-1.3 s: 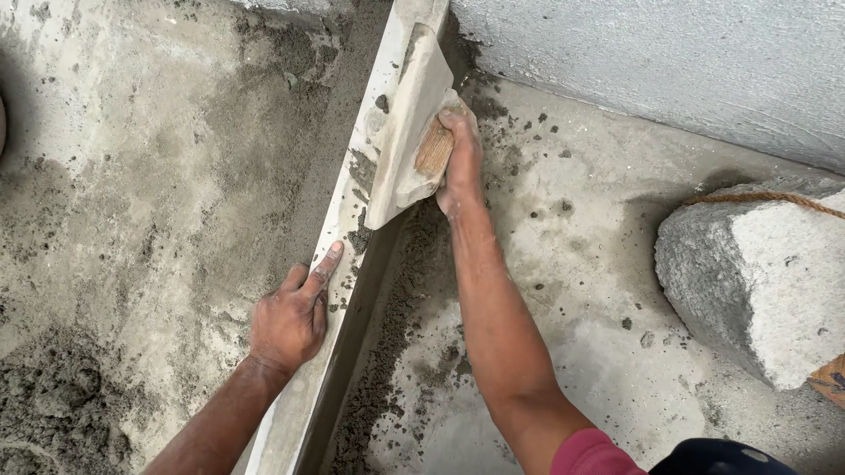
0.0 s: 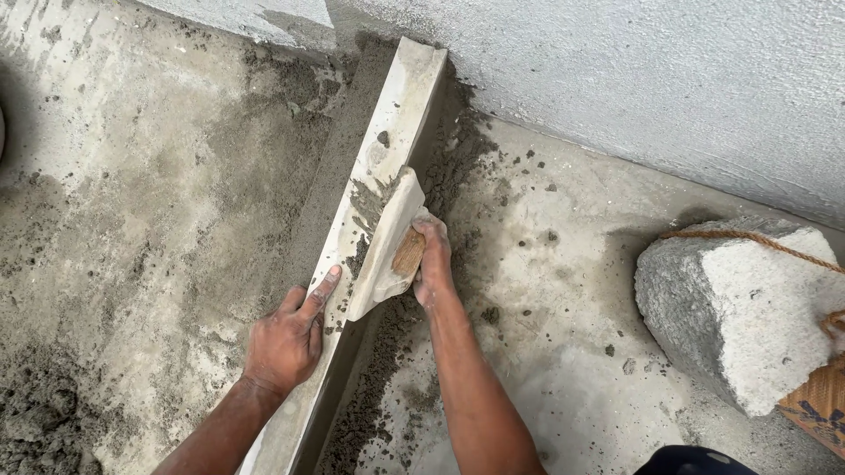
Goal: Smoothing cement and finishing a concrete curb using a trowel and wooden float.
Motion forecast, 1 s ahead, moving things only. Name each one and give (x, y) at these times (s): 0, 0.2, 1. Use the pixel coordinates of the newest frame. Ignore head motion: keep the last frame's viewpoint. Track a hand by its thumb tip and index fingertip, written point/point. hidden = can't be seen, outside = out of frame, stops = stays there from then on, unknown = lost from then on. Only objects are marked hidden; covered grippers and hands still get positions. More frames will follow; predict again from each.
wooden float: (391, 245) (356, 337) (418, 141)
right hand: (424, 223)/(418, 218) (396, 302)/(390, 293) (455, 134)/(435, 134)

